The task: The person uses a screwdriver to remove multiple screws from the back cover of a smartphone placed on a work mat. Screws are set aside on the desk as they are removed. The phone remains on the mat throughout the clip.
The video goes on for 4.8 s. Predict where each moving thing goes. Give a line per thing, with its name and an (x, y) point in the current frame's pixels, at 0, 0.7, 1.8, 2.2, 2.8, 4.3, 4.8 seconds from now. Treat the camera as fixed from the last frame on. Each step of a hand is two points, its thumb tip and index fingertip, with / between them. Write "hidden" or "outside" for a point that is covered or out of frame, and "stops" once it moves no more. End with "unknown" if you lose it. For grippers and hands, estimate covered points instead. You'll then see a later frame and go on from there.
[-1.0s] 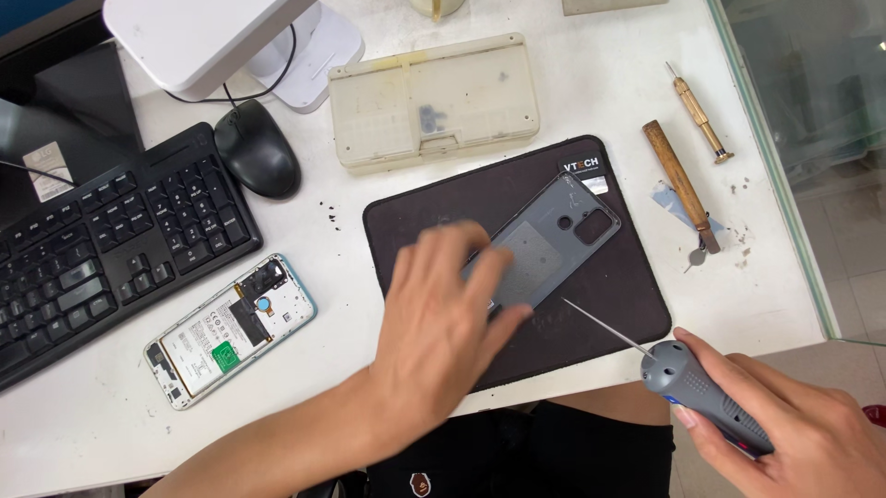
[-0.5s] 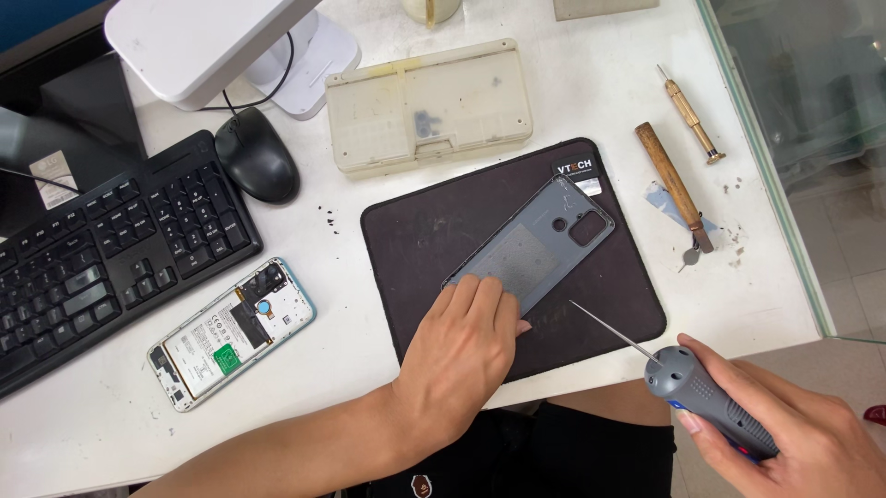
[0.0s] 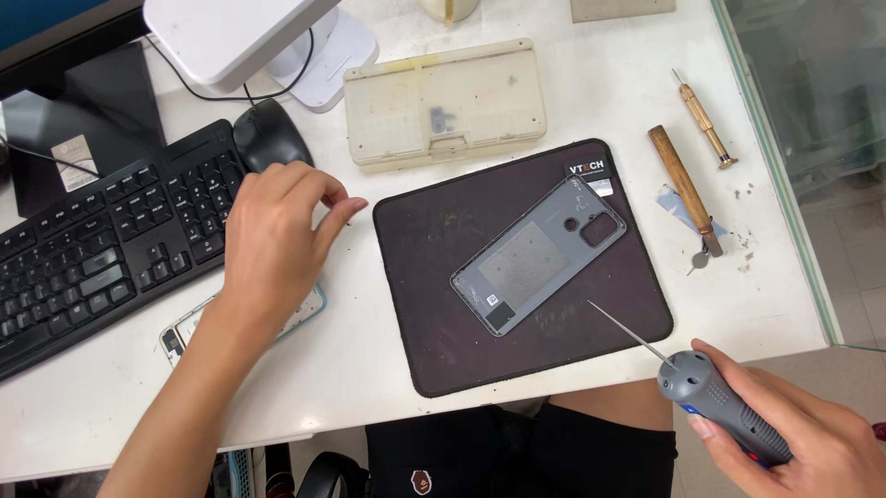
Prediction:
gray phone back cover: (539, 256) (534, 260) (521, 249) (520, 248) (517, 248) stops
gray electric screwdriver tool: (707, 394) (677, 410) (666, 424) (663, 425) (659, 428) stops
left hand: (361, 205)/(338, 207) (534, 298)/(480, 262) (524, 288)/(495, 280) (523, 289)/(492, 283) (521, 286)/(492, 278) (526, 280)/(491, 286) (525, 279)/(492, 282)
right hand: (707, 424)/(707, 354) (680, 444)/(678, 369) (687, 468)/(668, 385) (684, 474)/(663, 387) (677, 473)/(659, 385) (666, 478)/(659, 388) (668, 476)/(662, 389)

